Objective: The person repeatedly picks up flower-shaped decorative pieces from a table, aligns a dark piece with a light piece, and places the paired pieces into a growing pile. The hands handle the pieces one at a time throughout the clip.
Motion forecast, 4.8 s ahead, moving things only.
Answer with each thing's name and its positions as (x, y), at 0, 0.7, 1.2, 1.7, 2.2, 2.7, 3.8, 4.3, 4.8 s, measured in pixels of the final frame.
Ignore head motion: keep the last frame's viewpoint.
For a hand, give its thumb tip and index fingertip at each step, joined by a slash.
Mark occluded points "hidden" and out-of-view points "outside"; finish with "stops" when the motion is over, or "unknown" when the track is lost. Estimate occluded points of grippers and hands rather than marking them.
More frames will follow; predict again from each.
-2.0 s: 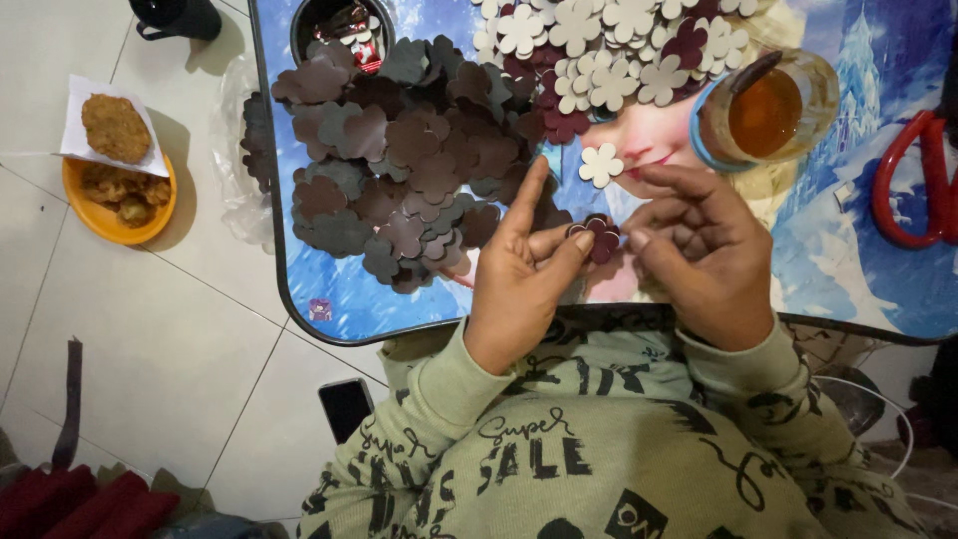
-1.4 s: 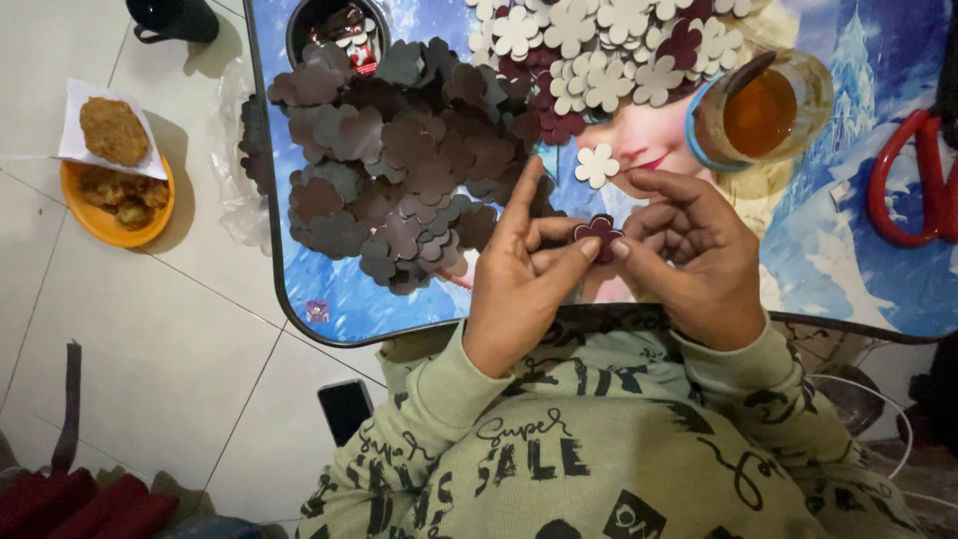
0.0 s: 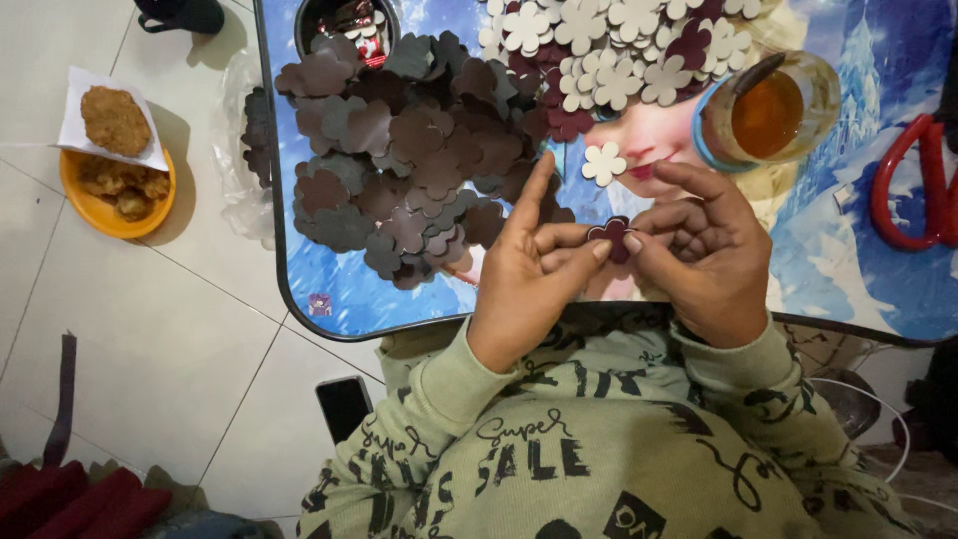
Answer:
layered maroon and dark flower pair: (612, 238) (617, 232) (615, 230) (618, 234) (622, 243) (616, 234) (604, 194) (511, 95) outside
left hand: (598, 251)/(545, 161) (603, 259)/(539, 159) (604, 248)/(543, 154) (606, 251)/(546, 154) (607, 253)/(553, 153) (604, 239)/(557, 156) (565, 222)/(526, 101) (501, 40)/(488, 5) (625, 184)/(647, 144)
right hand: (634, 242)/(662, 169) (638, 239)/(670, 165) (639, 233)/(668, 157) (633, 230)/(661, 161) (637, 236)/(670, 161) (643, 236)/(671, 161) (659, 247)/(691, 158) (708, 242)/(705, 210) (756, 173)/(818, 112)

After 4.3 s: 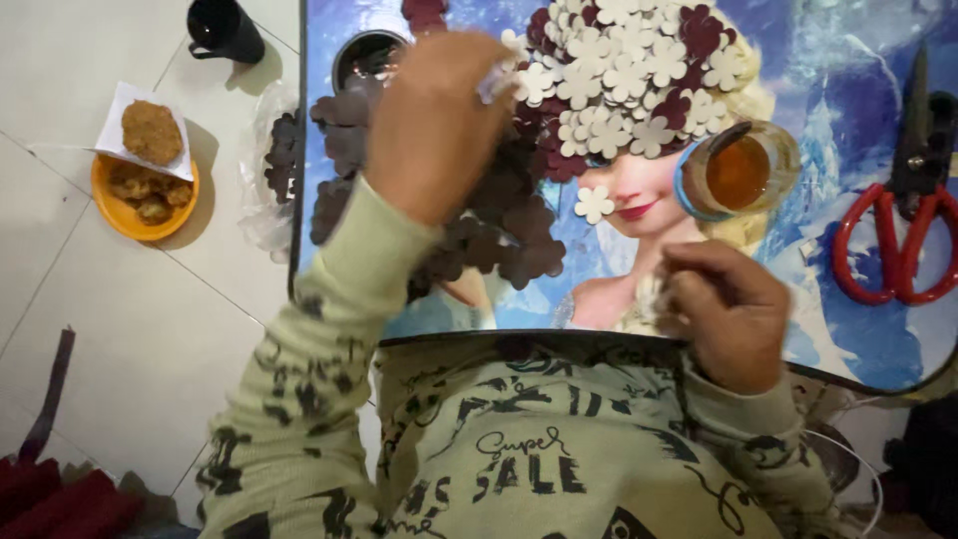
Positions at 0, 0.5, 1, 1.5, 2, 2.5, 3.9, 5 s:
layered maroon and dark flower pair: (516, 137) (442, 50) (442, 50) (442, 50) (442, 50) (442, 50) (442, 50) hidden
white-backed maroon flower piece: (594, 202) (611, 205) (620, 213) (626, 264) (625, 273) (615, 284) (613, 285) (607, 326)
dark brown flower piece: hidden hidden hidden hidden hidden hidden (529, 255) (554, 275)
dark brown flower piece: hidden hidden hidden hidden hidden hidden (519, 215) (526, 236)
left hand: (508, 92)/(499, 65) (607, 218)/(625, 185) (618, 202)/(618, 159) (610, 262)/(600, 191) (605, 270)/(596, 199) (603, 269)/(589, 198) (517, 224)/(503, 182) (542, 308)/(543, 275)
right hand: (678, 275)/(676, 247) (718, 218)/(767, 171) (723, 235)/(777, 192) (696, 280)/(725, 256) (646, 302)/(634, 274) (643, 291)/(629, 267) (624, 294)/(659, 248) (614, 331)/(631, 256)

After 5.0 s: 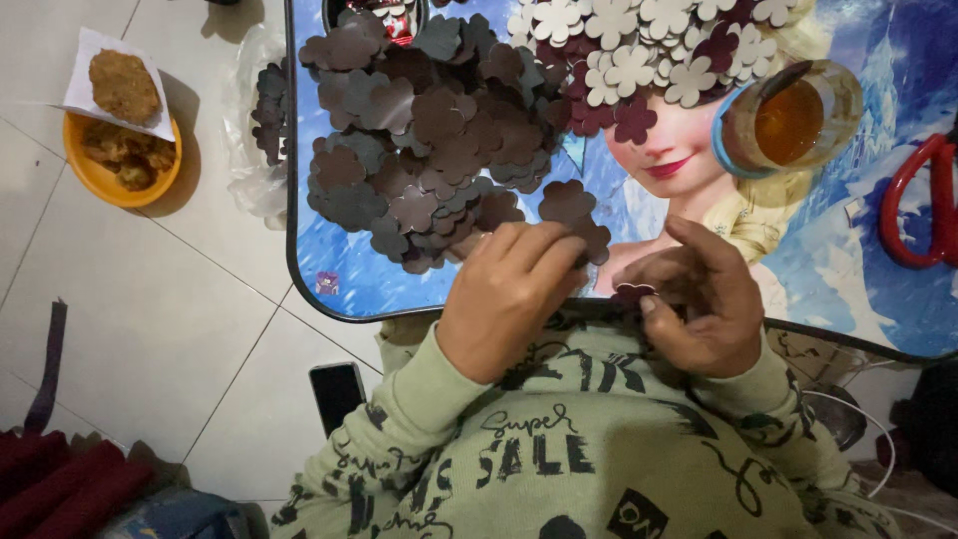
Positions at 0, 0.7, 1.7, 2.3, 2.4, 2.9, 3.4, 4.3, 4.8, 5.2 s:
white-backed maroon flower piece: (635, 295) (613, 317) (620, 319) (592, 305) (592, 305) (602, 309) (639, 285) (685, 246) (680, 255) (665, 244)
dark brown flower piece: (590, 243) (587, 255) hidden (576, 259) (573, 259) (568, 258) (596, 255) (645, 238) (652, 223) (647, 230)
dark brown flower piece: (567, 204) (567, 204) (567, 204) (567, 204) (567, 204) (541, 186) (630, 237) hidden hidden hidden
left hand: (576, 279)/(579, 243) (599, 239)/(582, 232) (605, 252)/(598, 238) (589, 239)/(578, 235) (588, 235)/(579, 228) (548, 214)/(546, 208) (599, 285)/(588, 270) (631, 225)/(645, 196) (622, 211)/(631, 161) (620, 220)/(619, 160)
right hand: (650, 302)/(674, 219) (634, 320)/(637, 237) (639, 321)/(660, 239) (608, 302)/(617, 221) (610, 303)/(620, 219) (622, 309)/(656, 201) (659, 291)/(694, 178) (710, 253)/(759, 173) (707, 263)/(745, 188) (690, 251)/(727, 168)

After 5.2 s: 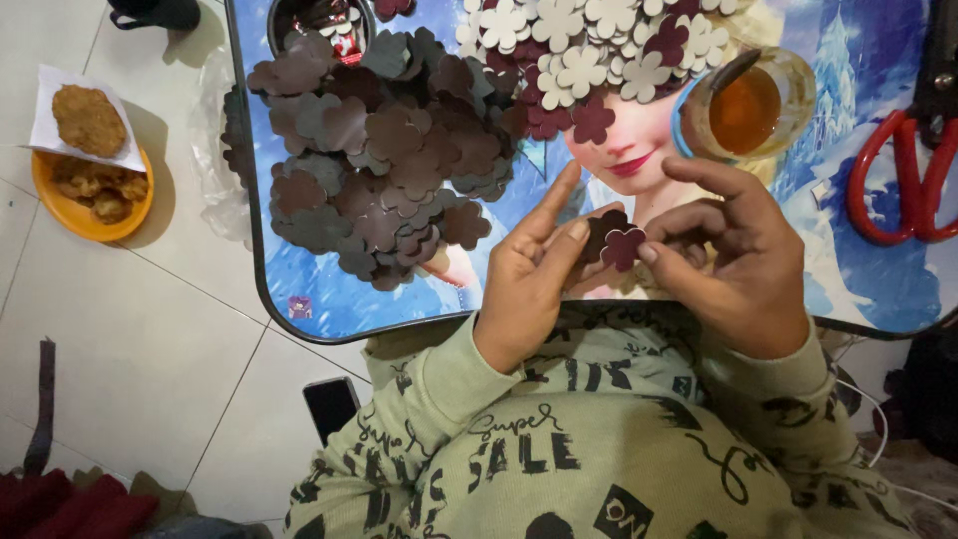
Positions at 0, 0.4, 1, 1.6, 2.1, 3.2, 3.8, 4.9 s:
left hand: (577, 228)/(573, 165) (583, 234)/(575, 167) (570, 230)/(565, 172) (605, 247)/(550, 166) (603, 243)/(545, 164) (613, 253)/(549, 164) (610, 251)/(573, 172) (595, 233)/(583, 172)
right hand: (648, 254)/(676, 168) (643, 251)/(661, 158) (635, 248)/(653, 154) (632, 252)/(666, 145) (654, 247)/(685, 156) (644, 254)/(680, 160) (664, 240)/(694, 156) (648, 246)/(688, 158)

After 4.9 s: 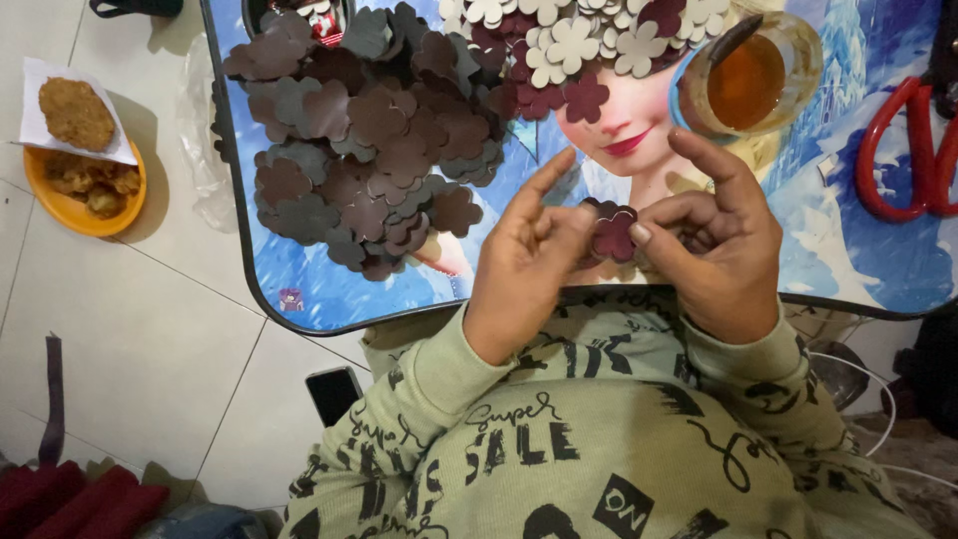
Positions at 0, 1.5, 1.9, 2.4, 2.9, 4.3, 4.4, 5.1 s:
white-backed maroon flower piece: (612, 237) outside stops
white-backed maroon flower piece: hidden hidden hidden hidden (672, 160) (641, 206) (642, 214) (630, 234)
left hand: (586, 217)/(573, 153) (447, 51)/outside (589, 51)/outside (610, 63)/(625, 31) (653, 165)/(662, 139) (616, 209)/(584, 106) (615, 214)/(583, 115) (549, 235)/(539, 164)
right hand: (642, 229)/(685, 134) (654, 228)/(696, 141) (758, 149)/(821, 99) (727, 140)/(792, 79) (730, 164)/(809, 121) (707, 259)/(677, 233) (728, 234)/(724, 208) (665, 243)/(698, 207)

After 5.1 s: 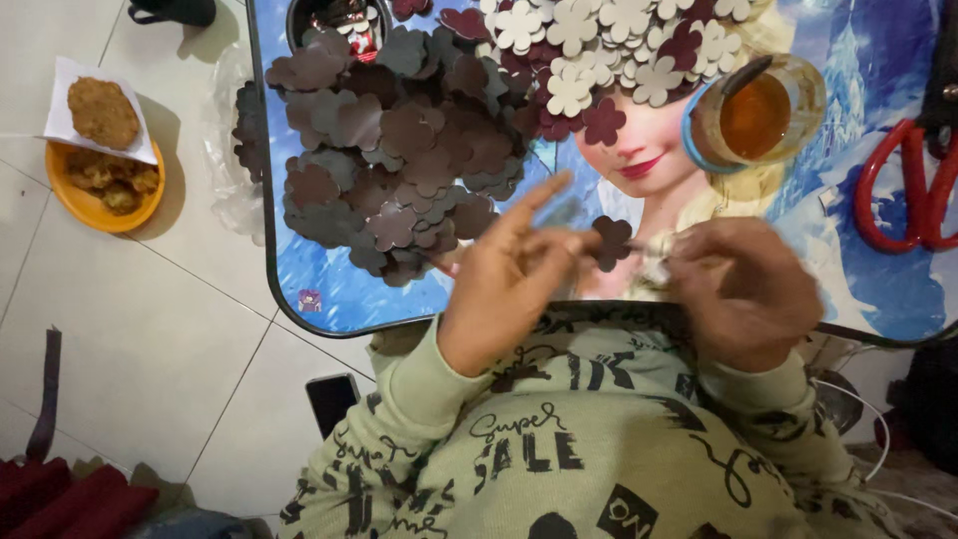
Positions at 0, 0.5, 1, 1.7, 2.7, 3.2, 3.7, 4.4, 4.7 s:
white-backed maroon flower piece: (647, 250) (643, 299) (635, 308) (622, 299) (643, 287) (648, 267) (630, 245) (621, 242) (619, 238)
left hand: (572, 247)/(565, 181) (623, 272)/(616, 254) (627, 248)/(617, 242) (609, 247)/(599, 235) (574, 233)/(564, 216) (601, 245)/(563, 162) (591, 241)/(575, 171) (582, 237)/(570, 172) (611, 252)/(568, 169)
right hand: (679, 260)/(712, 227) (670, 319)/(700, 230) (659, 324)/(674, 228) (645, 299)/(644, 187) (669, 290)/(702, 170) (676, 271)/(697, 165) (661, 247)/(682, 159) (648, 242)/(684, 159) (645, 243)/(685, 157)

